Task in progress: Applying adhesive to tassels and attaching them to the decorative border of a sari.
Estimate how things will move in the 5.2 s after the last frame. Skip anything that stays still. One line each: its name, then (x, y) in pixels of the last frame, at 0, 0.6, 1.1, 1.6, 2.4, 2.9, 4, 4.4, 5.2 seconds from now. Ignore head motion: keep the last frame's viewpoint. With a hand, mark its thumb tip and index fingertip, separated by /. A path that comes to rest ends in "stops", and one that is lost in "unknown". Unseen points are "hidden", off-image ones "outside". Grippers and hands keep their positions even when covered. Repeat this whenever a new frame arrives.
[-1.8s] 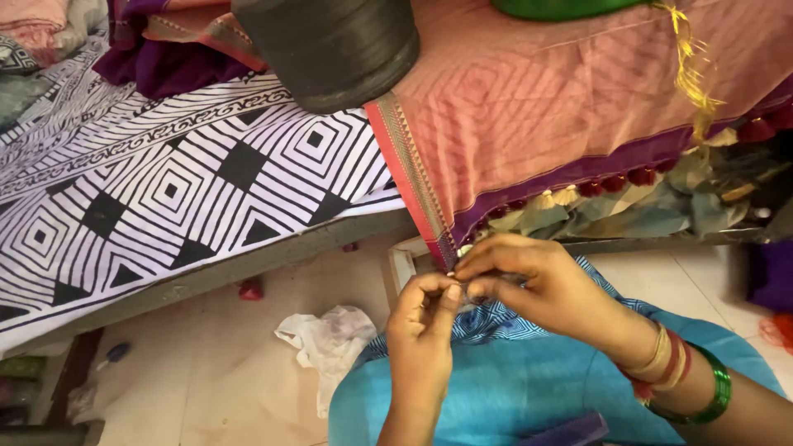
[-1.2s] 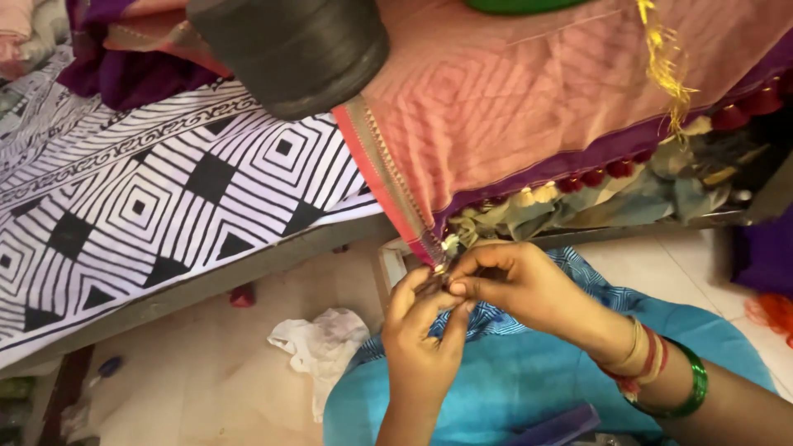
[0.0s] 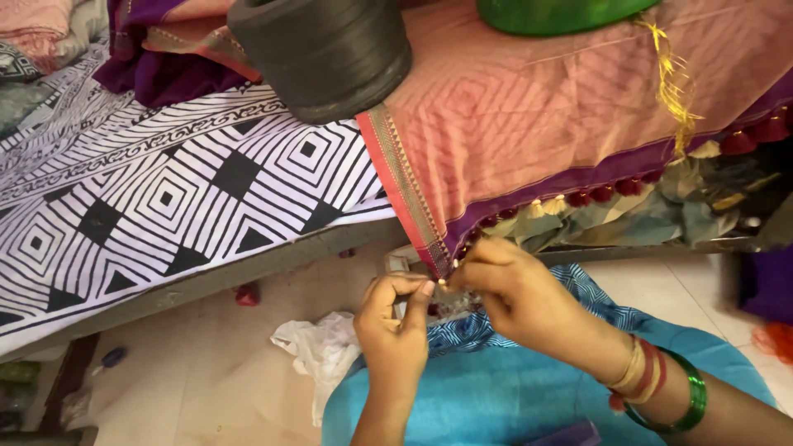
black-handled scissors: hidden hidden hidden hidden hidden hidden (685, 422) (580, 338) (568, 326)
cream tassel: (441, 285) (442, 279) (437, 282) (432, 285) (440, 304) (436, 287) (414, 264) (436, 271) (418, 277)
peach sari with purple border: (545, 118) (541, 119) (540, 111) (536, 115) (529, 122) (525, 116) (527, 107) (536, 101) (523, 106)
left hand: (426, 283)/(421, 287) (448, 293)/(447, 286) (438, 287)/(442, 286) (443, 287)/(433, 289) (413, 290)/(414, 294) (438, 308)/(439, 300) (409, 286)/(408, 281) (427, 285)/(428, 280) (400, 291)/(399, 290)
right hand: (485, 291)/(456, 283) (478, 305)/(467, 295) (452, 289)/(441, 262) (447, 293)/(437, 274) (457, 288)/(461, 287) (460, 327)/(452, 314) (762, 424)/(753, 409) (619, 414)/(624, 388) (625, 384)/(617, 353)

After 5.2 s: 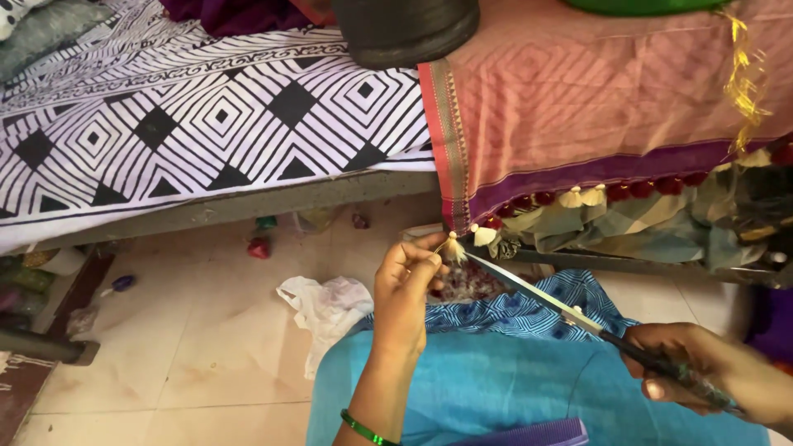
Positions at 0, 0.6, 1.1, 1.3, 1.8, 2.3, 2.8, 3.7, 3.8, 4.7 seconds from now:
black-handled scissors: (589, 325) (582, 324) (570, 319) (563, 314) (568, 320) (618, 289) (601, 279) (558, 255) (556, 254) (568, 272)
cream tassel: (455, 248) (454, 247) (455, 250) (450, 248) (450, 240) (452, 237) (458, 242) (465, 245) (465, 244) (445, 200)
peach sari with purple border: (595, 93) (593, 91) (596, 93) (589, 92) (592, 94) (598, 92) (602, 98) (611, 96) stops
left hand: (435, 258)/(435, 257) (437, 260)/(437, 259) (436, 263)/(437, 262) (437, 265)/(437, 264) (421, 251)/(415, 217) (451, 236)/(451, 233) (459, 246)/(468, 245) (467, 257)/(475, 256) (466, 258)/(474, 259) (459, 263)/(470, 263)
right hand: (639, 387)/(633, 358) (625, 390)/(639, 374) (609, 382)/(623, 369) (605, 372)/(618, 362) (603, 381)/(616, 364) (656, 354)/(658, 315) (635, 348)/(643, 304) (591, 317)/(601, 264) (591, 318)/(599, 265) (617, 324)/(607, 292)

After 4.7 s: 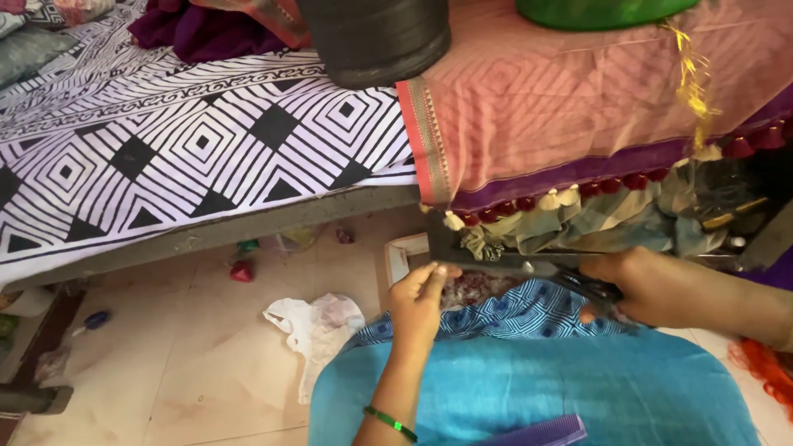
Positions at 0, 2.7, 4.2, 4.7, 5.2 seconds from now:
black-handled scissors: (545, 270) (607, 410) outside outside (640, 346)
cream tassel: (425, 208) (441, 259) (426, 259) (435, 260) (445, 262)
peach sari with purple border: (570, 99) (553, 110) (551, 125) (558, 100) (559, 102)
left hand: (442, 268)/(453, 268) (430, 244)/(432, 242) (451, 242)/(447, 226) (451, 237)/(452, 233) (446, 247)/(448, 253)
right hand: (596, 317)/(584, 287) (721, 351)/(723, 343) outside/(592, 435) outside (694, 416)/(696, 377)

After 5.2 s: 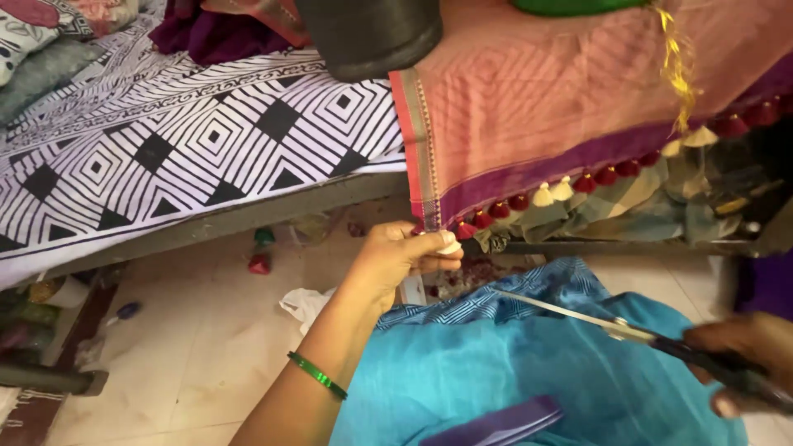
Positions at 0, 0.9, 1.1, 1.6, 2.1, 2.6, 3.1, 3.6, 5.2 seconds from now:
black-handled scissors: (644, 336) (604, 281) (604, 276) (579, 266) (579, 277) (578, 270) (577, 269) (576, 264) hidden
peach sari with purple border: (558, 87) (572, 94) (572, 94) (560, 98) (564, 97) (568, 96) (567, 100) (566, 100) (558, 155)
left hand: (443, 232)/(446, 240) (445, 231)/(453, 242) (440, 240)/(448, 249) (443, 255)/(447, 261) (440, 256)/(444, 261) (443, 257)/(446, 262) (443, 262)/(446, 265) (443, 253)/(453, 262) (450, 260)/(451, 250)
right hand: (697, 405)/(701, 367) (664, 337)/(649, 298) (664, 332)/(659, 298) (643, 315)/(645, 285) (640, 323)/(639, 292) (642, 320)/(640, 291) (642, 318)/(638, 286) (637, 316)/(640, 284) outside

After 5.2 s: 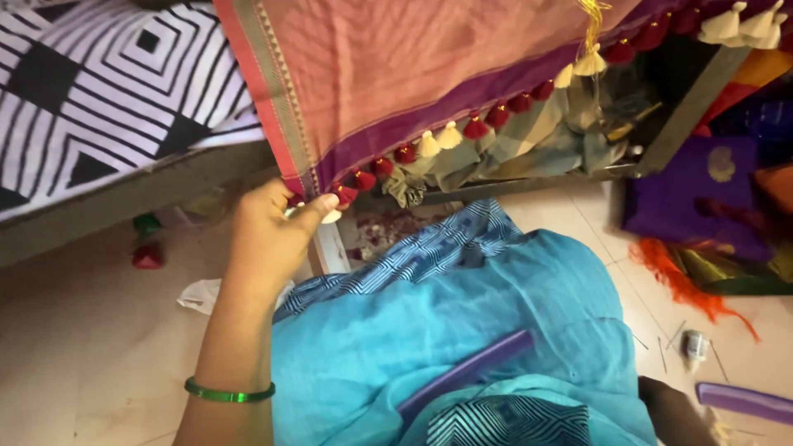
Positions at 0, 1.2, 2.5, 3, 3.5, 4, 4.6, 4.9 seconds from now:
small glue tube: hidden hidden (403, 203) (403, 209) (399, 213) (419, 192) stops
cream tassel: hidden (313, 224) (319, 226) (321, 225) (320, 226) (313, 221) (278, 198) (278, 198)
peach sari with purple border: (434, 50) outside outside (396, 2) (396, 0) (399, 5) (386, 3) (386, 3)
left hand: (331, 198)/(333, 186) (338, 207)/(339, 188) (348, 233)/(355, 216) (350, 234)/(355, 212) (348, 234)/(355, 214) (348, 232)/(362, 223) (371, 239)/(376, 230) (369, 239)/(372, 229)

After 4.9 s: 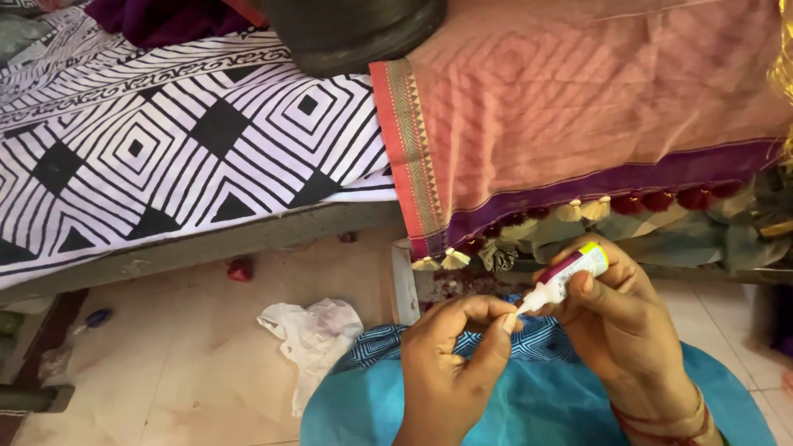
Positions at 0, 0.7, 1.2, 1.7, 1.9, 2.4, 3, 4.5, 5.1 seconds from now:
small glue tube: (565, 276) (561, 266) (567, 278) (569, 280) (569, 281) (566, 276) (564, 286) (499, 279) (501, 282)
cream tassel: (425, 264) (425, 264) (425, 264) (425, 264) (425, 264) (425, 264) (425, 264) (449, 276) (445, 274)
left hand: (505, 320)/(508, 310) (469, 314)/(480, 317) (504, 315)/(503, 299) (506, 317)/(504, 305) (498, 318)/(482, 307) (492, 316)/(462, 294) (475, 322)/(471, 294) (458, 334)/(434, 302) (461, 331)/(445, 300)
right hand: (585, 274)/(563, 266) (585, 266)/(557, 253) (586, 276)/(572, 262) (588, 278)/(573, 262) (588, 278)/(574, 266) (584, 277)/(567, 262) (570, 287)/(568, 274) (471, 275)/(462, 271) (468, 280)/(465, 279)

